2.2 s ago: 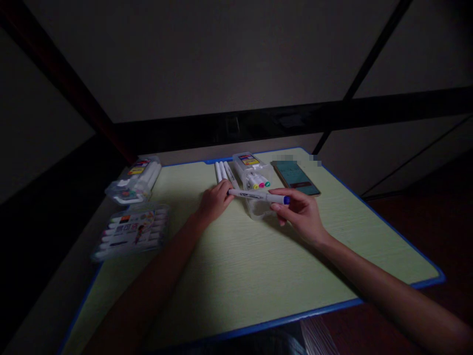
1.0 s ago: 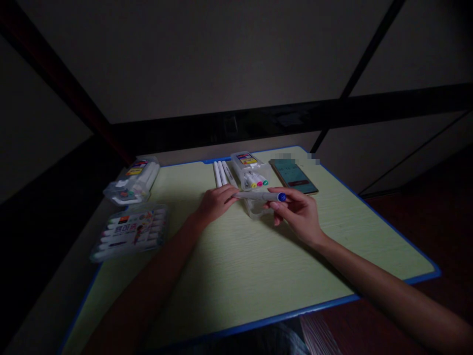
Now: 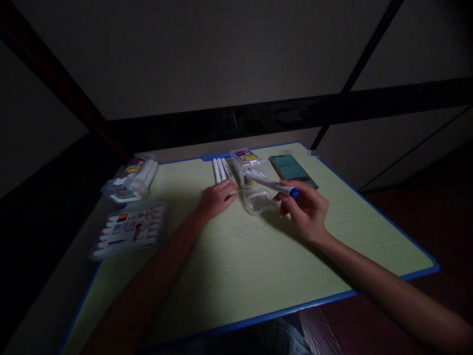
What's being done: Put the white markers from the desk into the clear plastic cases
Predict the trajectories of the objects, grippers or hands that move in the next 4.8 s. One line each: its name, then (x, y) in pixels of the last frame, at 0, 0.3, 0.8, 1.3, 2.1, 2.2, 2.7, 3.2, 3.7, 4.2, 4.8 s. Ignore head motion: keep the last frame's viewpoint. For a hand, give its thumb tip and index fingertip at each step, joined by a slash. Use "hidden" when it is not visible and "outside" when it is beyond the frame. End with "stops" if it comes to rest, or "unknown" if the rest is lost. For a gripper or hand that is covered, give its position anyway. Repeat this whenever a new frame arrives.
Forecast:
white marker with dark blue ends: (272, 185) (266, 184) (266, 185) (264, 184) (258, 183) (257, 183) (254, 179) (252, 181) (251, 180) (250, 178) (249, 176)
right hand: (281, 197)/(279, 185) (276, 198)/(272, 186) (274, 200)/(271, 187) (273, 201)/(268, 187) (264, 201)/(260, 186) (262, 202)/(258, 184) (265, 193)/(258, 177) (260, 201)/(262, 185) (259, 205)/(267, 197) (260, 206)/(261, 195) (262, 206)/(258, 190)

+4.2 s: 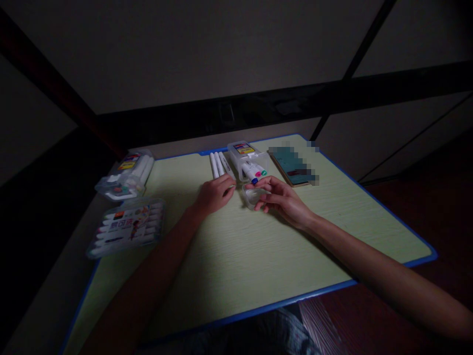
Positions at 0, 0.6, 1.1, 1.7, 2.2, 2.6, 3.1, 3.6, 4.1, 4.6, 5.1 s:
white marker with turquoise ends: (214, 166) (214, 166) (214, 166) (214, 166) (214, 166) (214, 167) (213, 168) (212, 170) (210, 168) (204, 154) (235, 156)
left hand: (233, 188)/(236, 187) (233, 187)/(236, 187) (233, 187)/(236, 188) (231, 185)/(235, 185) (214, 176)/(216, 176) (218, 178)/(215, 175) (219, 181)/(213, 172) (217, 182)/(211, 172) (212, 179)/(206, 167) (206, 172)/(199, 161) (223, 181)/(220, 169)
right hand: (258, 199)/(259, 188) (260, 199)/(256, 184) (260, 199)/(254, 180) (256, 206)/(264, 214) (253, 232)/(261, 232) (252, 233)/(261, 233) (252, 232)/(261, 233) (252, 233)/(260, 233) (252, 233)/(260, 234) (252, 233)/(260, 233) (253, 229)/(266, 234)

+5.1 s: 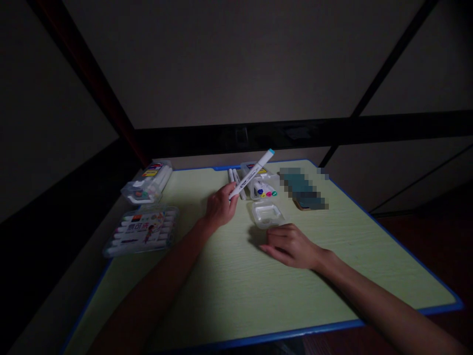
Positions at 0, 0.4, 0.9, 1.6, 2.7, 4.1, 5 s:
white marker with turquoise ends: (251, 175) (274, 188) (283, 202) (280, 197) (276, 199) stops
left hand: (235, 196)/(234, 184) (244, 203)/(250, 197) (251, 211)/(257, 206) (255, 199)/(254, 198) (251, 202)/(256, 200) (252, 200)/(257, 197) (253, 204)/(258, 199)
right hand: (263, 247)/(275, 255) (284, 212)/(293, 220) (298, 198)/(292, 197) (297, 192)/(291, 194) (295, 196)/(289, 198) (295, 195)/(291, 191) (298, 195)/(287, 194)

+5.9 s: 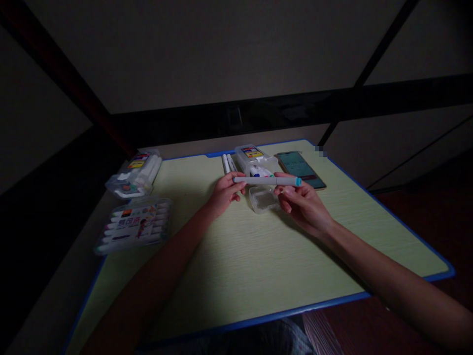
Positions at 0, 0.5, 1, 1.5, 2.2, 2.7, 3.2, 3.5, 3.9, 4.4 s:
white marker with turquoise ends: (267, 180) (268, 184) (269, 194) (270, 199) (297, 194) (288, 187) (276, 185) (271, 184) (269, 183) (268, 180)
left hand: (248, 185)/(245, 177) (247, 183)/(243, 180) (249, 185)/(245, 184) (252, 187)/(247, 187) stops
right hand: (283, 190)/(275, 178) (283, 192)/(272, 179) (276, 206)/(271, 188) (274, 211)/(273, 198) (297, 205)/(309, 197) (289, 202)/(298, 192) (279, 198)/(280, 190) (274, 197)/(272, 190) (273, 194)/(271, 186) (274, 193)/(267, 182)

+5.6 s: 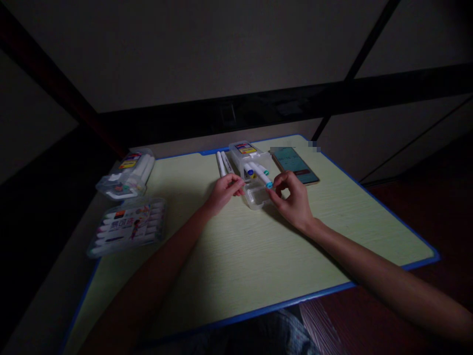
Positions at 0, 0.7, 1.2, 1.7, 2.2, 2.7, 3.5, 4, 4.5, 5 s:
white marker with turquoise ends: (260, 175) (257, 169) (254, 167) stops
left hand: (243, 182)/(243, 185) (243, 181)/(242, 184) (243, 182)/(243, 184) (243, 182)/(243, 184) (243, 182)/(243, 184) (243, 181)/(243, 184) (214, 167)/(214, 173) (220, 177)/(223, 173) (224, 179)/(220, 181) (227, 182)/(220, 181)
right hand: (270, 190)/(275, 189) (268, 191)/(266, 181) (269, 192)/(266, 173) (275, 197)/(268, 169) (273, 196)/(267, 169) (274, 192)/(267, 169) (260, 210)/(268, 219) (257, 215)/(265, 222) (256, 218)/(264, 224) (254, 219)/(263, 224)

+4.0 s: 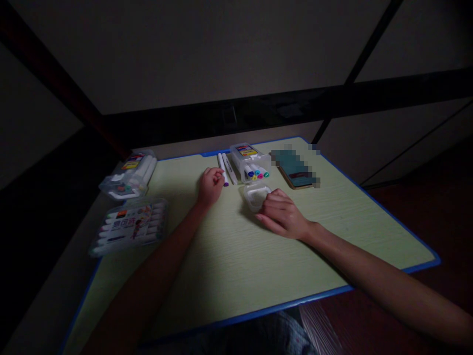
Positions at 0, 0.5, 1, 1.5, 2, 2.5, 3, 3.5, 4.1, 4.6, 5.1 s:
white marker with purple ends: (222, 169) (223, 169) (222, 169) (222, 170) (222, 170) (221, 168) (215, 157) (225, 149) (246, 152) (255, 159) (267, 172)
left hand: (221, 178)/(224, 175) (224, 181)/(221, 183) (228, 184)/(221, 182) (229, 183)/(222, 187) (224, 183)/(221, 187) (220, 179)/(219, 186) (214, 172)/(212, 183) (220, 173)/(216, 184) (231, 183)/(227, 189) (236, 187)/(231, 192) (242, 194)/(236, 197)
right hand: (257, 216)/(265, 224) (256, 220)/(264, 225) (254, 221)/(264, 226) (254, 222)/(263, 227) (253, 224)/(262, 229) (253, 226)/(262, 229) (252, 226)/(262, 229) (253, 226)/(262, 229) (255, 221)/(263, 227) (267, 193)/(268, 198) (280, 176)/(278, 169)

